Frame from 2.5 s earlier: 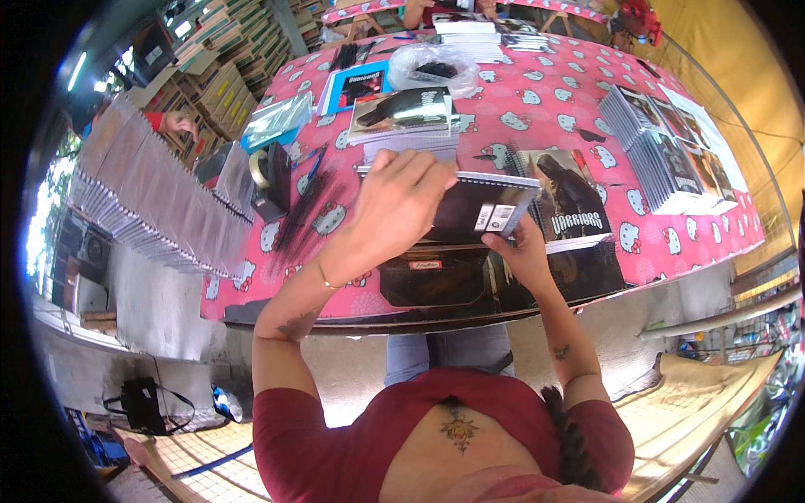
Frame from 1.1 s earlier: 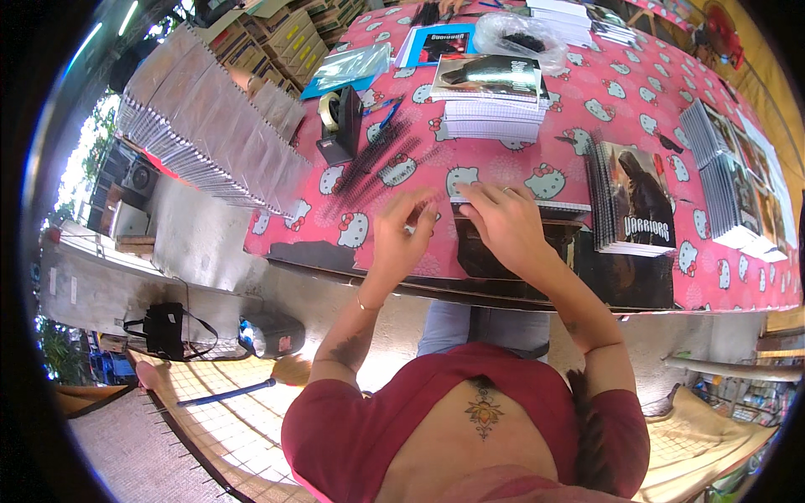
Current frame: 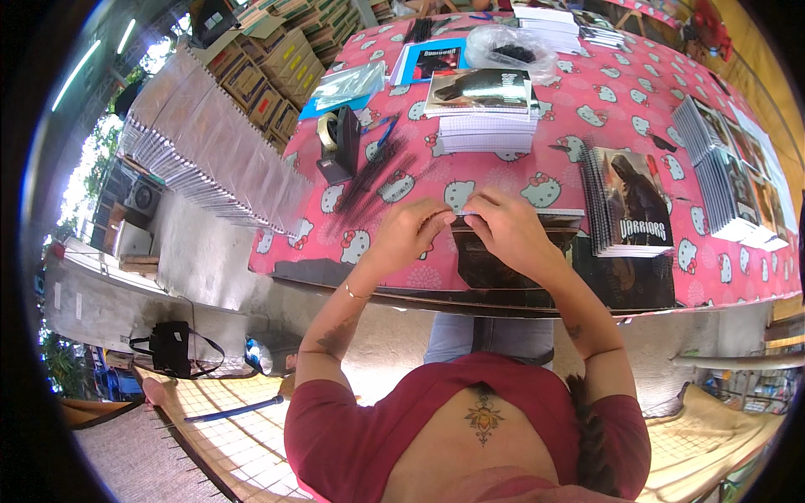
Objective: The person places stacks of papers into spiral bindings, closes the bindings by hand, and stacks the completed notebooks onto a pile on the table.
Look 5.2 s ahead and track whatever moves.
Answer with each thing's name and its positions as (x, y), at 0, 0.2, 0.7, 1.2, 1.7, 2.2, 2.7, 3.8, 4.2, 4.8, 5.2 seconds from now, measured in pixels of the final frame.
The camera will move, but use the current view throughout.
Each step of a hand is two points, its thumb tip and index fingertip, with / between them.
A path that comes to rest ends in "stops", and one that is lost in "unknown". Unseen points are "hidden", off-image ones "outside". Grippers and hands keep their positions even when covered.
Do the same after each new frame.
Warriors notebook: (518, 218) (518, 221) (521, 219) (519, 217) (519, 216) (515, 221) (509, 220) (512, 229) (506, 221) (491, 222) (489, 223)
black spiral coil: (421, 211) (419, 214) (428, 211) (434, 204) (437, 208) (447, 212) (464, 208) (476, 214) (475, 206) (474, 210) (486, 212)
left hand: (449, 220)/(447, 211) (448, 225)/(444, 211) (462, 217)/(459, 204) (470, 206)/(455, 197) (484, 220)/(455, 181) (493, 258)/(464, 211) (510, 268)/(502, 214) (543, 274)/(544, 216) (549, 246)/(543, 184) (548, 283)/(551, 230) (545, 234)/(542, 219)
right hand: (469, 223)/(468, 210) (479, 222)/(478, 211) (483, 219)/(481, 207) (495, 214)/(495, 211) (496, 214)/(493, 207) (513, 225)/(505, 207) (521, 221)/(515, 200) (546, 230)/(545, 223) (542, 232)/(537, 226) (548, 233)/(547, 212) (563, 232)/(563, 220)

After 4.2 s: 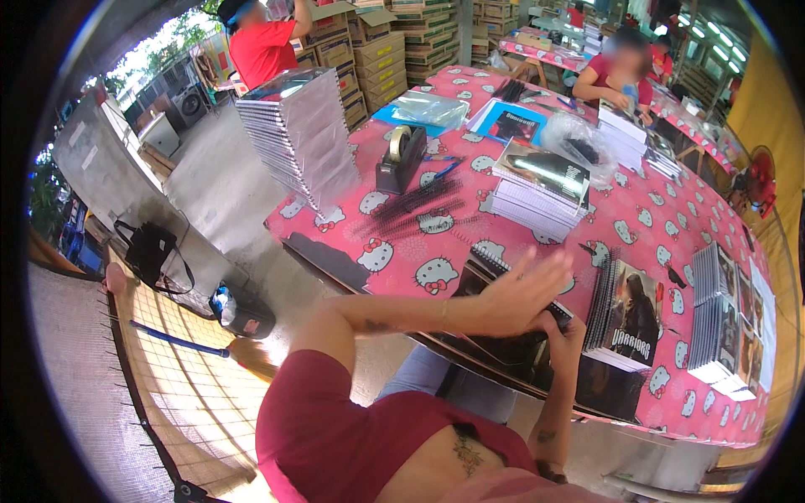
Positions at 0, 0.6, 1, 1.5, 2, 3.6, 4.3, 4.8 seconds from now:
Warriors notebook: (522, 292) (511, 287) (512, 288) (507, 291) (512, 289) (648, 310) (641, 309) (637, 312)
Warriors notebook: (542, 171) (542, 171) (542, 171) (542, 171) (542, 171) (542, 171) (539, 168) (548, 270)
black spiral coil: (506, 268) (504, 271) (513, 277) (509, 280) (516, 277) (693, 315) (668, 323) hidden
left hand: (547, 328)/(565, 274) (535, 359)/(556, 314) (551, 316)/(553, 303) (552, 316)/(552, 305) (551, 317)/(549, 308) (668, 287)/(678, 261) (540, 191)/(546, 181) (580, 257)/(593, 250)
right hand: (545, 314)/(542, 308) (551, 316)/(558, 299) (564, 320)/(568, 310) (562, 318)/(565, 310) (568, 317)/(571, 311) (675, 319)/(677, 303) (592, 322)/(621, 299) (568, 313)/(583, 296)

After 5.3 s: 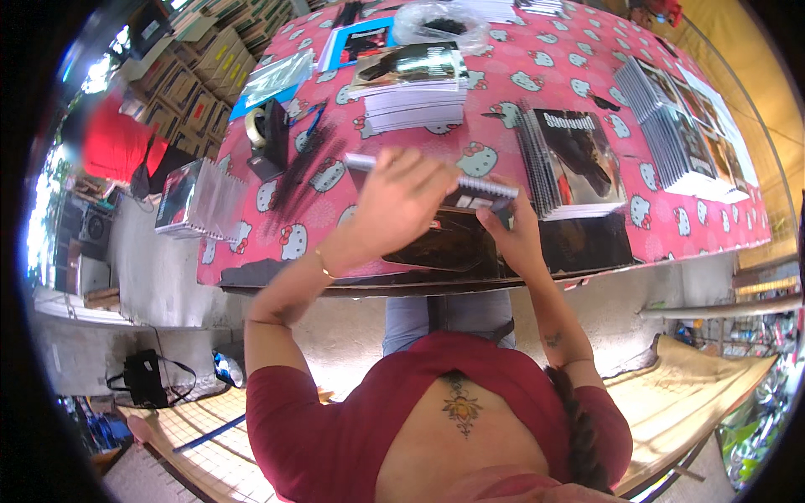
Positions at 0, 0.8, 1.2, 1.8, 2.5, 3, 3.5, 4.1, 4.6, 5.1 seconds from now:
Warriors notebook: (438, 189) (455, 190) (453, 190) (454, 188) (455, 188) (444, 192) (446, 192) (433, 201) (422, 202) (424, 201)
black spiral coil: hidden (342, 157) (340, 199) (349, 191) (364, 186) (383, 182) (404, 180) (417, 186) (419, 186) (426, 188)
left hand: (443, 188)/(453, 169) (368, 151)/(365, 133) (375, 197)/(372, 186) (386, 197)/(384, 174) (430, 226)/(396, 180) (425, 219)/(397, 169) (432, 187)/(409, 137) (448, 245)/(452, 195) (458, 262)/(473, 205) (476, 261)/(481, 204)
right hand: (477, 211)/(489, 184) (406, 201)/(404, 175) (390, 189)/(393, 182) (398, 194)/(396, 182) (422, 186)/(422, 181) (452, 194)/(442, 178) (453, 198)/(443, 161) (466, 198)/(465, 185) (465, 208)/(456, 196) (468, 209)/(462, 191)

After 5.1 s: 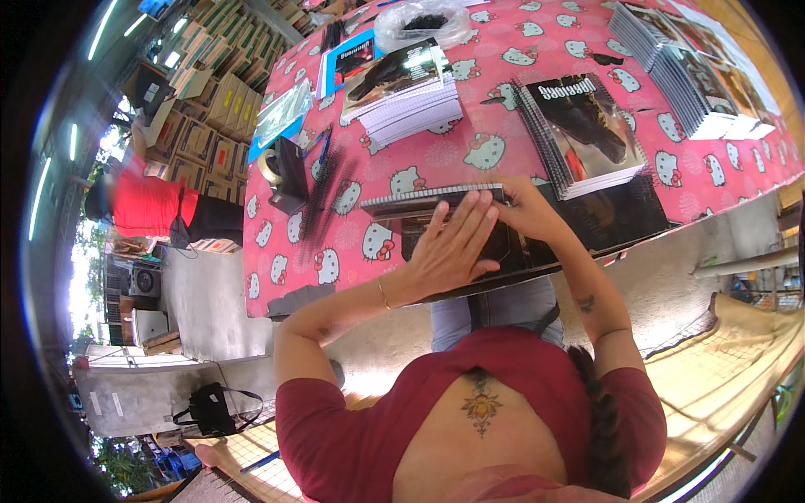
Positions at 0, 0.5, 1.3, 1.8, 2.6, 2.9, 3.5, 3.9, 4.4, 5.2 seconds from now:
Warriors notebook: (435, 205) (434, 206) (596, 94) (585, 123) stops
Warriors notebook: (392, 75) (392, 75) (392, 75) (392, 75) (463, 136) (479, 167) (480, 185) (472, 182) stops
black spiral coil: (431, 192) (432, 195) (543, 92) (540, 131) stops
black spiral coil: hidden hidden hidden hidden hidden hidden hidden (325, 185) (358, 214) (361, 206)
left hand: (497, 256)/(488, 197) (481, 194)/(479, 183) (551, 122)/(577, 113) (549, 152)/(572, 141) (399, 122)/(407, 99) (423, 164)/(431, 142) (385, 196)/(383, 186) (345, 163)/(339, 159) (385, 207)/(379, 193) (398, 197)/(394, 189)
right hand: (480, 205)/(470, 187) (502, 181)/(499, 178) (631, 163)/(640, 140) (628, 169)/(637, 140) (497, 174)/(499, 139) (493, 200)/(495, 186) (497, 185)/(509, 150) (426, 208)/(412, 186) (402, 193)/(402, 187) (422, 190)/(413, 177)

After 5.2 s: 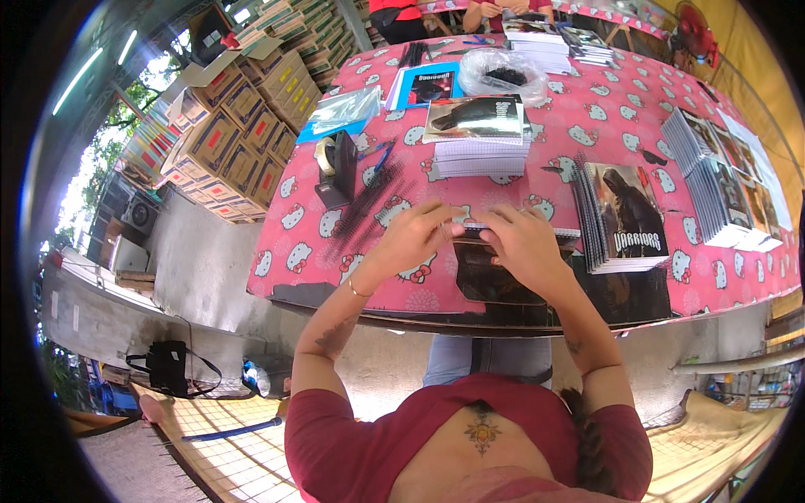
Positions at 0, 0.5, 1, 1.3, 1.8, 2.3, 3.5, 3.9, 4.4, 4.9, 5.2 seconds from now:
Warriors notebook: (516, 236) (513, 236) (514, 239) (509, 241) (504, 241) (489, 242) (486, 246) (547, 211) (698, 170) (642, 211) (634, 207)
black spiral coil: (421, 226) (430, 220) (447, 225) (464, 229) (480, 228) (486, 231) (484, 236) (538, 181) (727, 176) (670, 213) (664, 211)
left hand: (459, 230)/(456, 221) (483, 255)/(455, 208) (500, 247)/(483, 192) (500, 230)/(482, 175) (510, 266)/(513, 214) (511, 272)/(515, 221) (524, 250)/(525, 241) (501, 189)/(508, 170) (680, 125)/(677, 99) (626, 160)/(624, 140) (475, 140)/(473, 130)
right hand: (486, 230)/(482, 216) (488, 229)/(488, 224) (519, 241)/(511, 226) (515, 245)/(510, 214) (535, 245)/(538, 233) (523, 251)/(519, 244) (543, 248)/(547, 243) (638, 240)/(640, 223) (683, 233)/(707, 213) (599, 256)/(626, 227) (600, 256)/(618, 235)

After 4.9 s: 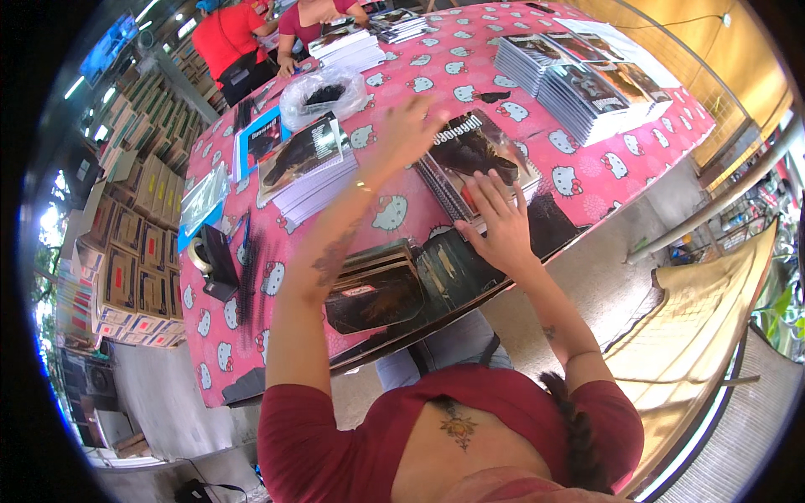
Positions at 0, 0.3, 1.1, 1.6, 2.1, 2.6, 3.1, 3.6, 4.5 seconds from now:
Warriors notebook: (481, 157) (470, 157) (457, 167) stops
Warriors notebook: (299, 156) (300, 152) (367, 234) (347, 279) (370, 259) (362, 261) (361, 263) (361, 260) (355, 265)
black spiral coil: hidden hidden hidden hidden (256, 280) (277, 301) (277, 304) (279, 297) (299, 288)
left hand: (445, 117)/(436, 98) (300, 178)/(296, 170) (328, 230)/(338, 205) (283, 302)/(275, 283) (271, 262)/(266, 262) (292, 289)/(288, 279) (299, 290)/(298, 289) (309, 289)/(302, 277) (363, 308)/(324, 274)
right hand: (460, 222)/(471, 181) (462, 221)/(469, 193) (402, 257)/(401, 239) (373, 277)/(380, 225) (394, 254)/(396, 225) (317, 282)/(311, 273) (312, 282)/(312, 277) (319, 279)/(312, 272) (350, 264)/(335, 255)

